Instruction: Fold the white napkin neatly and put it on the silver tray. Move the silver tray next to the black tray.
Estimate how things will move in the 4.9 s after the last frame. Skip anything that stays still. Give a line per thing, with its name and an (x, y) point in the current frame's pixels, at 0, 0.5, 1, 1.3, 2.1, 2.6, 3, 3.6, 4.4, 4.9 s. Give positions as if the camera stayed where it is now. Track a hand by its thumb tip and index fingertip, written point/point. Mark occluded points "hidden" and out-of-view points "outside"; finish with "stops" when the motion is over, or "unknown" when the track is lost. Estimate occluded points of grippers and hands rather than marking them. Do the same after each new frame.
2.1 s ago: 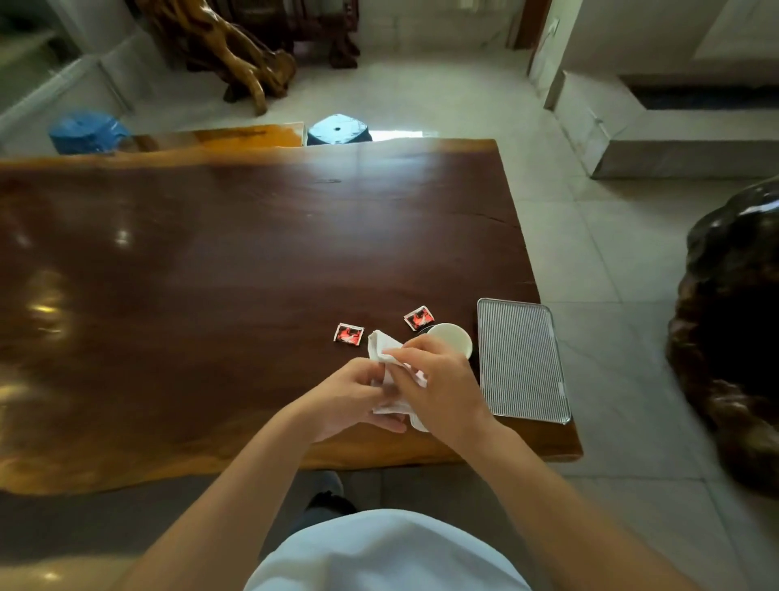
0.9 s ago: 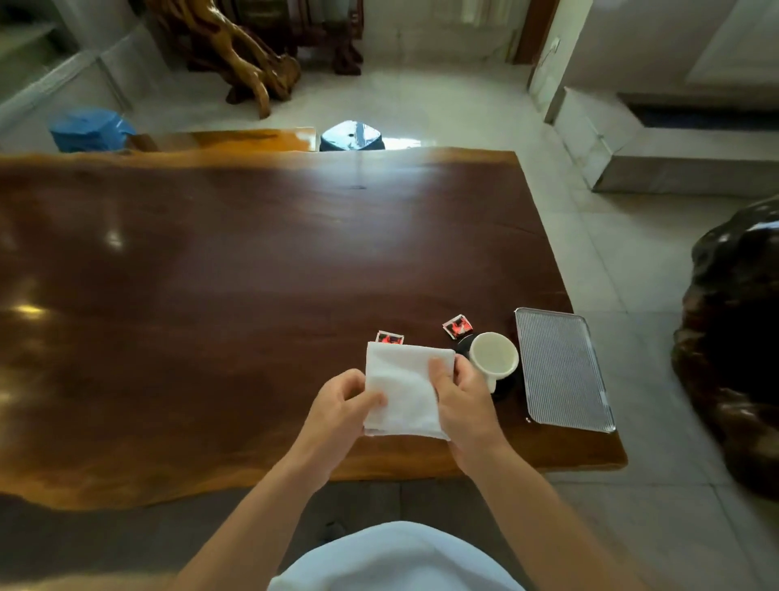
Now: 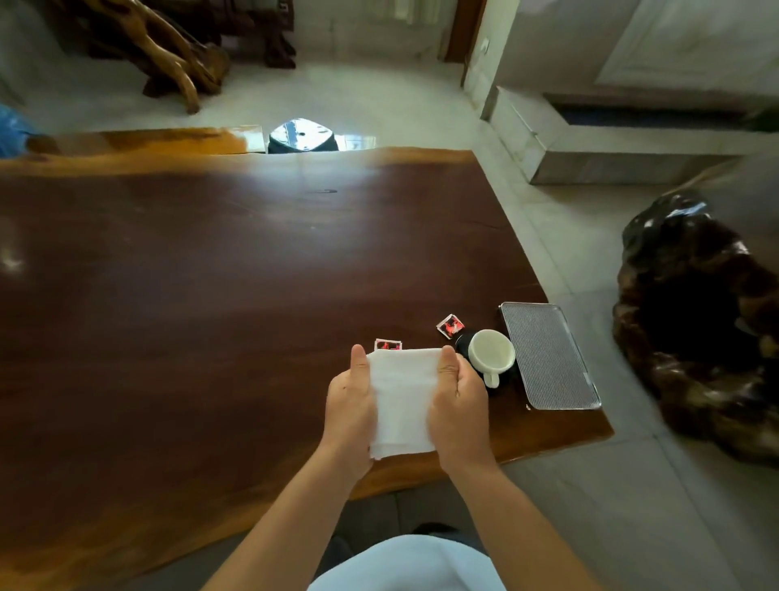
white napkin: (404, 401) (476, 372) (583, 331) (569, 329) (534, 324) stops
left hand: (357, 341)/(377, 365) (467, 314)/(466, 350) (630, 323)/(607, 312) (589, 306)/(583, 309) (539, 322)/(534, 323) (549, 331)/(551, 315) (533, 326)/(517, 321) (475, 347)/(466, 335) (479, 360)/(461, 343) (483, 358)/(465, 344)
right hand: (448, 351)/(427, 364) (519, 322)/(504, 340) (623, 285)/(614, 305) (590, 304)/(583, 313) (566, 334)/(556, 327) (574, 330)/(562, 322) (578, 329)/(568, 323) (542, 340)/(533, 337) (510, 351)/(499, 339) (507, 349)/(501, 342)

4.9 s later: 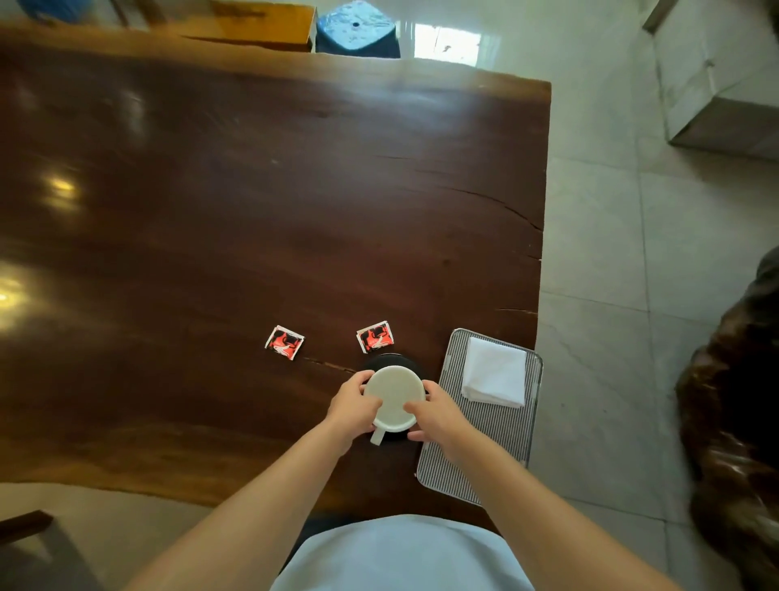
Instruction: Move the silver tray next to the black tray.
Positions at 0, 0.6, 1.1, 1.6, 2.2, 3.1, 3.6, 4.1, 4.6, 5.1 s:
white cup: (394, 397) (400, 425) (399, 437) (396, 441) (436, 446) (433, 406) (391, 395) (389, 398) (390, 395) (376, 400)
left hand: (376, 400)/(371, 370) (385, 420)/(378, 392) (383, 433)/(377, 403) (381, 440)/(374, 411) (419, 443)/(417, 415) (422, 402)/(420, 375) (381, 382)/(378, 363) (378, 402)/(368, 375) (375, 410)/(364, 380) (363, 418)/(360, 386)
right hand: (407, 402)/(410, 387) (412, 433)/(418, 414) (411, 445)/(417, 427) (408, 450)/(414, 433) (451, 457)/(459, 437) (448, 419)/(454, 396) (405, 407)/(417, 384) (406, 409)/(418, 378) (407, 417)/(419, 383) (393, 450)/(420, 407)

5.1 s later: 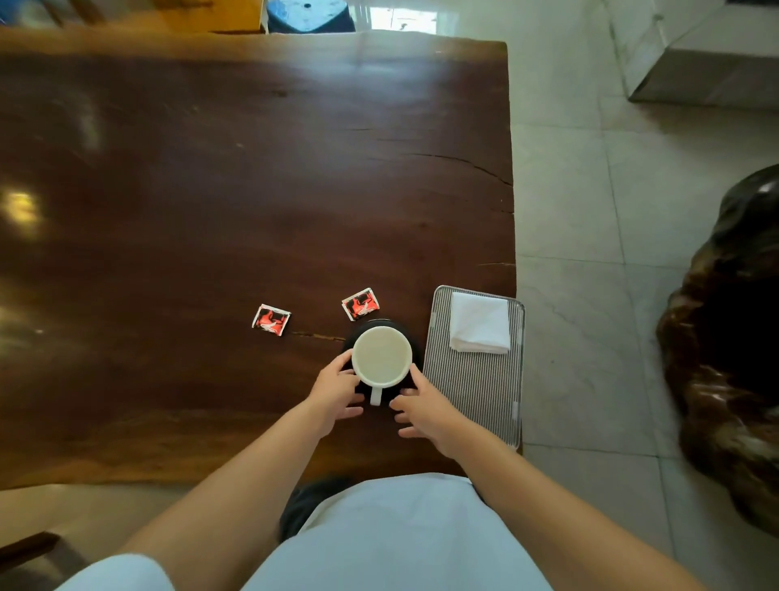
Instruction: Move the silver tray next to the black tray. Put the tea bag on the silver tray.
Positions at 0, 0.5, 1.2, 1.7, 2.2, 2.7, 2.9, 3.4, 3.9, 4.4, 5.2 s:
silver ribbed tray: (472, 367) (471, 368) (473, 351) (476, 343) (469, 369) (442, 368) stops
red and black tea bag: (271, 319) (271, 319) (271, 319) (271, 319) (271, 319) (271, 319) (271, 319) (271, 319) (280, 330) (267, 343) (241, 420)
red and black tea bag: (360, 305) (360, 305) (360, 305) (360, 305) (360, 305) (360, 305) (360, 305) (360, 305) (351, 312) (279, 354) (265, 419)
left hand: (356, 378)/(350, 351) (354, 370)/(343, 354) (351, 392)/(342, 372) (347, 394)/(336, 380) (344, 409)/(337, 390) (341, 414)/(338, 400) (317, 405)/(326, 396) (272, 328)/(283, 297) (280, 334)/(269, 315) (269, 356)/(275, 339) (250, 411)/(268, 419)
right hand: (389, 404)/(411, 363) (496, 415)/(518, 395) (515, 418)/(520, 384) (531, 422)/(520, 375) (532, 444)/(515, 399) (504, 439)/(485, 398) (496, 411)/(487, 396) (372, 310)/(354, 290) (358, 307)/(354, 302) (261, 369)/(269, 363) (257, 420)/(259, 412)

